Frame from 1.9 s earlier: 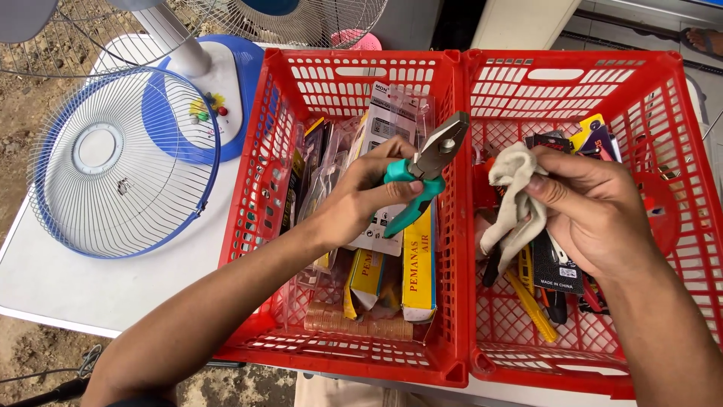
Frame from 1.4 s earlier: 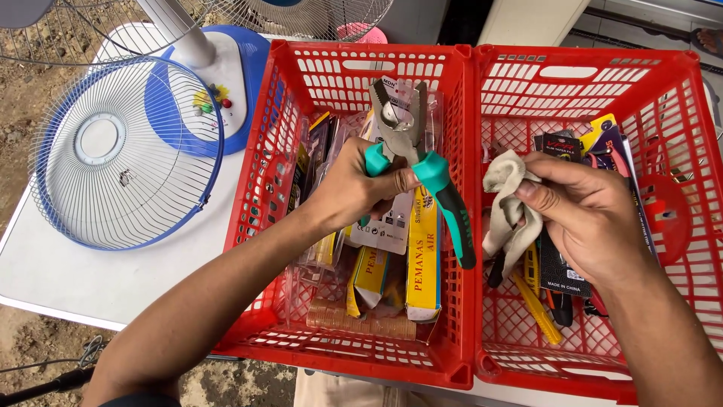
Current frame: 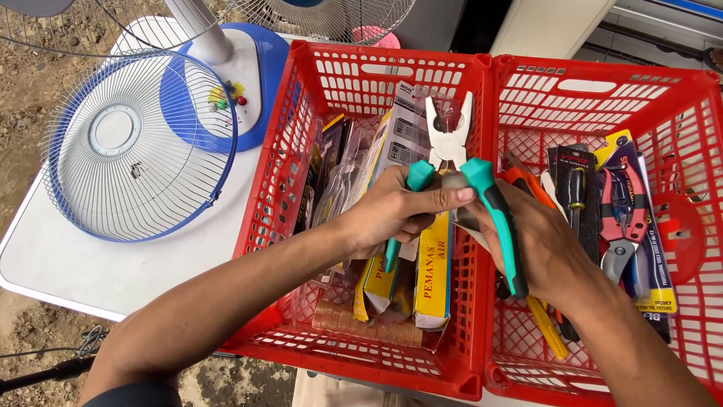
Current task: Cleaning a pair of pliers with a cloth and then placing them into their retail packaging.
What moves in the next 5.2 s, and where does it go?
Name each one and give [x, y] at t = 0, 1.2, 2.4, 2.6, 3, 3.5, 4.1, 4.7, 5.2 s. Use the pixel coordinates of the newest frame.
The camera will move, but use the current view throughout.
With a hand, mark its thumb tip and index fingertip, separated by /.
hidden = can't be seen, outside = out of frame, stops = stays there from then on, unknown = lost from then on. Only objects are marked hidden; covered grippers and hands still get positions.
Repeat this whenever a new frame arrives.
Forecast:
teal-handled pliers: [450, 181] [457, 216] [442, 213] [445, 218] [444, 219] [441, 212] [460, 222] [452, 247] [456, 239]
off-white cloth: [465, 213] [578, 212] [576, 219] [537, 229] [515, 218] [481, 225] [613, 227] [479, 267] [527, 234]
left hand: [467, 200]/[452, 216] [455, 248]/[418, 245] [418, 220]/[404, 223] [407, 225]/[408, 223] [410, 221]/[411, 226] [409, 217]/[414, 212] [450, 206]/[451, 201] [417, 236]/[432, 239] [461, 237]/[435, 228]
right hand: [472, 226]/[462, 196] [599, 220]/[578, 187] [582, 223]/[584, 180] [534, 233]/[538, 194] [505, 234]/[522, 217] [483, 236]/[494, 240] [627, 231]/[614, 229] [491, 271]/[475, 279] [526, 239]/[512, 225]

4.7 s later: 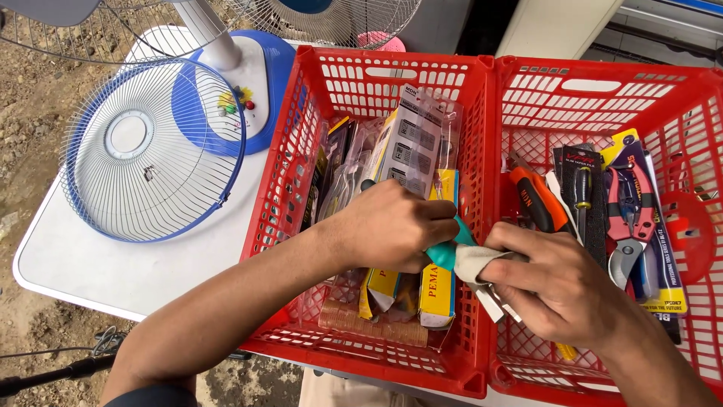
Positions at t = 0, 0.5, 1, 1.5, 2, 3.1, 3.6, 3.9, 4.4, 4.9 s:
teal-handled pliers: [454, 246] [457, 238] [452, 244] [429, 185] [392, 111] [488, 178] [527, 151] [528, 156] [511, 161] [478, 188]
off-white cloth: [479, 265] [526, 232] [500, 261] [608, 207] [623, 257] stops
clear plastic pliers blister shell: [352, 167] [352, 167] [352, 167] [352, 167] [352, 167] [352, 167] [344, 185] [349, 121] [453, 159] [492, 161]
left hand: [419, 236]/[434, 239] [461, 236]/[436, 228] [470, 228]/[415, 232] [433, 176]/[400, 186] [412, 125]/[417, 110] [373, 106]/[374, 150] [377, 155]/[345, 154] [342, 74]/[374, 68] [415, 120]/[461, 113] [450, 155]/[473, 120]
right hand: [492, 269]/[476, 277] [528, 238]/[513, 225] [506, 266]/[508, 263] [588, 186]/[613, 183] [602, 193]/[654, 175] [461, 246]/[470, 190] [551, 186]/[520, 164] [565, 176]/[524, 170] [501, 199]/[533, 165] [445, 230]/[492, 198]

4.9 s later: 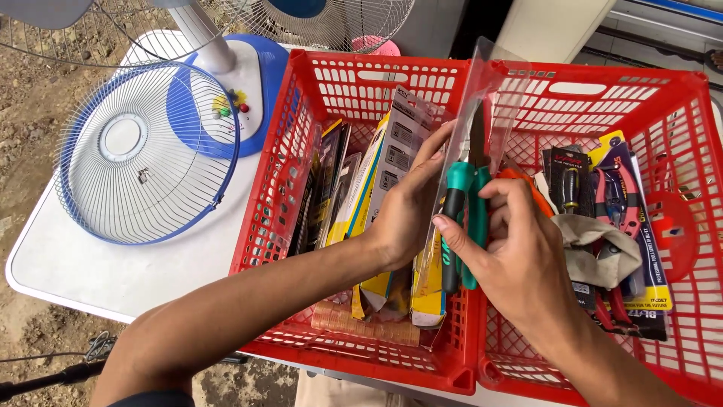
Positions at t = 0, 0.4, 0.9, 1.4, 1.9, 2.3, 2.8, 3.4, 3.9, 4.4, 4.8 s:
teal-handled pliers: [468, 190] [439, 172] [414, 149] [401, 146] [401, 144] [337, 93] [329, 93] stops
off-white cloth: [596, 249] [596, 249] [596, 249] [561, 261] [491, 268] stops
clear plastic pliers blister shell: [474, 164] [437, 165] [396, 142] [394, 146] [402, 141] [329, 98] [291, 98] [288, 103] [262, 108] [265, 107] [271, 104]
teal packaging card with grey printed back: [401, 153] [401, 153] [401, 153] [401, 153] [401, 153] [401, 153] [383, 168] [417, 176] [426, 179] stops
left hand: [439, 158]/[462, 124] [416, 143]/[441, 136] [381, 109]/[440, 126] [353, 97]/[407, 107] [353, 100]/[397, 101] [285, 48]/[352, 68] [281, 47]/[342, 77] [283, 48]/[338, 69] [285, 45]/[347, 75] [286, 43]/[338, 71] [285, 44]/[343, 63]
right hand: [436, 231]/[481, 200] [426, 231]/[452, 176] [499, 195]/[489, 167] [577, 267]/[565, 254] [618, 182]/[629, 176] [506, 206]/[510, 180] [382, 266]/[379, 207] [458, 227]/[454, 190] [471, 232]/[482, 163] [473, 230]/[480, 174] [447, 222]/[481, 200]

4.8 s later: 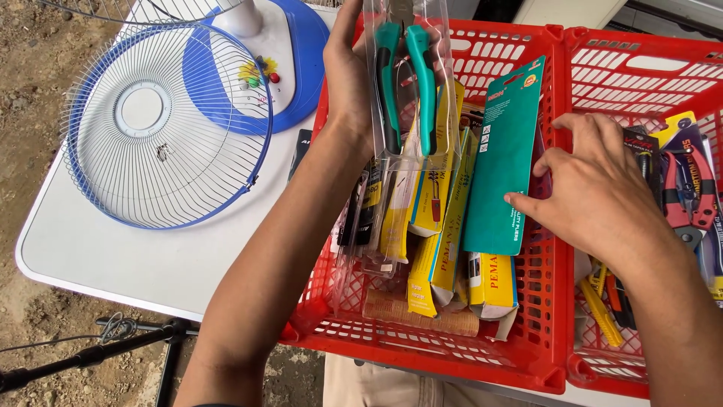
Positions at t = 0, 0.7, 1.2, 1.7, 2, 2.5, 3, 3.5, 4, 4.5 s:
teal-handled pliers: [404, 62] [395, 55] [373, 54] [352, 46] [348, 40] [358, 49] [386, 53] [451, 73] [486, 158] [496, 169]
clear plastic pliers blister shell: [409, 66] [400, 66] [382, 66] [370, 58] [365, 54] [373, 61] [390, 62] [442, 78] [478, 155] [484, 169]
teal packaging card with grey printed back: [504, 158] [539, 138] [500, 190] stops
black and green AIWO pliers card: hidden hidden hidden [363, 205] [400, 163] [472, 115] [548, 158] [611, 156] [651, 64] [662, 71]
left hand: outside/[423, 21] outside/[419, 31] outside/[392, 18] outside/[391, 21] outside/[373, 16] outside/[390, 21] outside/[405, 27] [416, 45]/[438, 13] [476, 115]/[484, 122] [468, 130]/[473, 115]
right hand: [507, 205]/[542, 182] [563, 161]/[572, 143] [410, 166]/[412, 156] [389, 110]/[389, 97] [437, 87]/[442, 56] [553, 96]/[570, 28] [634, 166]/[635, 112] [680, 231]/[646, 158] [631, 169]/[669, 99] [622, 166]/[667, 101]

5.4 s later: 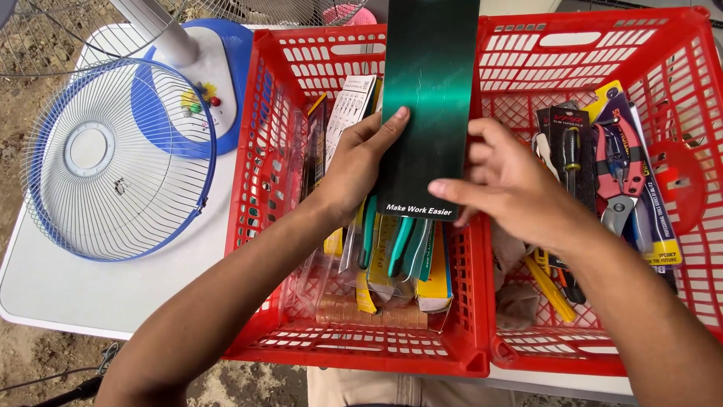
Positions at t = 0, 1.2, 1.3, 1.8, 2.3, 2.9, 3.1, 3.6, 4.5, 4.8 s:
off-white cloth: [508, 251] [519, 220] [577, 157] [469, 156] [475, 172] [458, 229] [457, 178] [432, 244] [452, 210] [460, 204]
black and green AIWO pliers card: [427, 96] [418, 95] [424, 101] [457, 140] [444, 131] [444, 122] [442, 126] [451, 127] [443, 134] [441, 161]
left hand: [404, 111]/[419, 123] [403, 119]/[419, 124] [414, 132]/[426, 131] [443, 178]/[456, 163] [429, 165]/[439, 156] [430, 159]/[440, 152] [427, 158]/[439, 151] [435, 158]/[433, 163] [435, 171]/[436, 176] [435, 199]/[431, 200]
right hand: [447, 178]/[450, 129] [536, 193]/[528, 202] [619, 126]/[573, 124] [472, 156]/[468, 139] [474, 189]/[461, 167] [473, 238]/[455, 236] [468, 209]/[454, 190] [442, 259]/[427, 248] [472, 222]/[452, 213] [474, 225]/[454, 203]

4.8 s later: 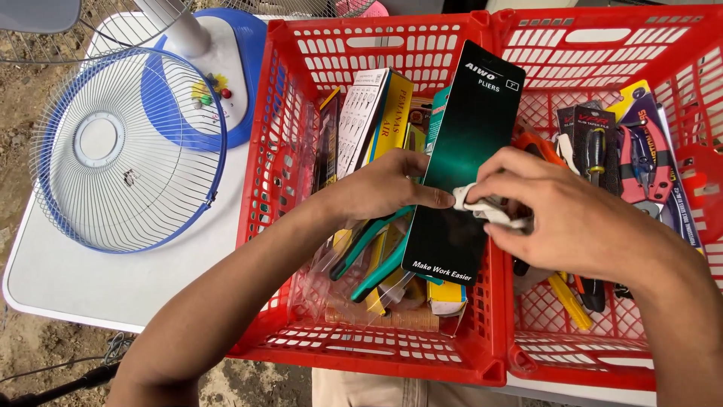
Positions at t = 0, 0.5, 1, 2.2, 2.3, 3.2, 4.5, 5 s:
teal-handled pliers: [378, 246] [378, 246] [378, 246] [378, 246] [378, 246] [378, 246] [378, 246] [396, 194]
off-white cloth: [480, 206] [474, 154] [489, 127] [477, 127] [486, 123] [466, 139] [518, 152] [610, 101]
clear plastic pliers blister shell: [367, 266] [367, 266] [367, 266] [367, 266] [367, 266] [367, 266] [367, 266] [402, 199]
black and green AIWO pliers card: [463, 161] [456, 167] [458, 185] [446, 197] [446, 195] [447, 197] [447, 160] [540, 136]
left hand: [454, 199]/[450, 200] [454, 182]/[452, 185] [454, 198]/[429, 212] [453, 208]/[438, 185] [456, 200]/[430, 171] [457, 206]/[434, 194] [447, 165]/[395, 154] [446, 137]/[448, 130]
right hand: [493, 228]/[472, 204] [487, 183]/[466, 157] [499, 154]/[487, 131] [482, 168]/[480, 144] [486, 157]/[492, 135] [479, 156]/[473, 136] [520, 138]/[525, 115] [570, 112]/[591, 85]

